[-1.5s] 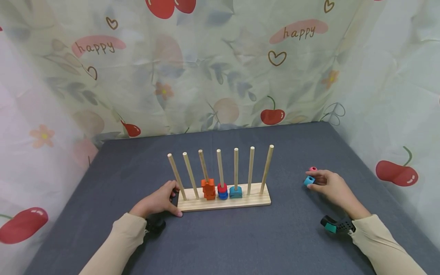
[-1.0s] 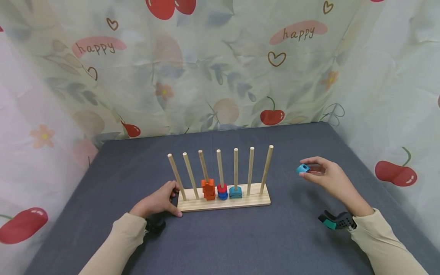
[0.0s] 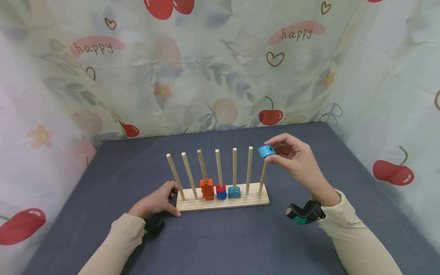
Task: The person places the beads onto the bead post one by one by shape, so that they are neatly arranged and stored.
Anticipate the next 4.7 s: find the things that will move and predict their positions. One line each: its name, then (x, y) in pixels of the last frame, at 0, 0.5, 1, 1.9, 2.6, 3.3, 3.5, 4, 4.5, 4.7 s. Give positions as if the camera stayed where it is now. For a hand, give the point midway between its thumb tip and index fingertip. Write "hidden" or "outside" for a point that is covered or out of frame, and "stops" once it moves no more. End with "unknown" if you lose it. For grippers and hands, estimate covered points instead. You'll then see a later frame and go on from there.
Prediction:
light blue arch-shaped bead: (266, 151) (247, 143) (240, 143) (235, 148) (234, 155) (234, 178) (234, 184) stops
right hand: (264, 152) (246, 144) (237, 142) (233, 148) (233, 154) (233, 175) (232, 182) (232, 186) stops

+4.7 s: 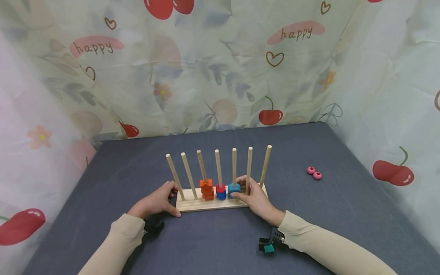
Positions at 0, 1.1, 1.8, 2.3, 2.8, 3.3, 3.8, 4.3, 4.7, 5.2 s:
round pink bead: (311, 170) (311, 170) (311, 170) (311, 170) (310, 169) (308, 158) (296, 134) (271, 133) (254, 139) (250, 147)
right hand: (233, 186) (264, 194) (303, 153) (302, 163) (304, 166) (301, 154) (289, 132) (269, 133) (254, 140) (249, 146)

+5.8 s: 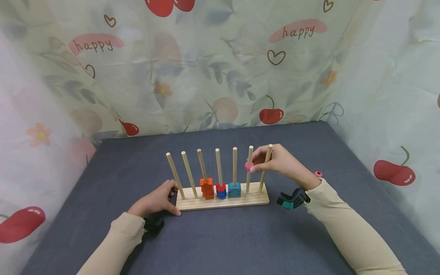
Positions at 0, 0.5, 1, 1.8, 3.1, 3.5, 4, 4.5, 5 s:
round pink bead: (249, 166) (247, 186) (247, 192) stops
round pink bead: (318, 174) (318, 174) (318, 174) (318, 174) (317, 174) (308, 162) (285, 143) (270, 132) (252, 146)
right hand: (249, 166) (247, 184) (247, 190) (260, 180) (309, 171) (301, 161) (280, 141) (268, 132) (250, 146)

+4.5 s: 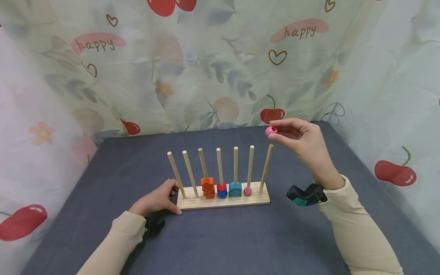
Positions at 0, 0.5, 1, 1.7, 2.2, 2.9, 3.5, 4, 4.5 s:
round pink bead: (271, 131) (253, 146) (250, 163) (248, 187) stops
right hand: (269, 131) (251, 146) (248, 163) (247, 187) (247, 187) (250, 174) (278, 155) (271, 170) unknown

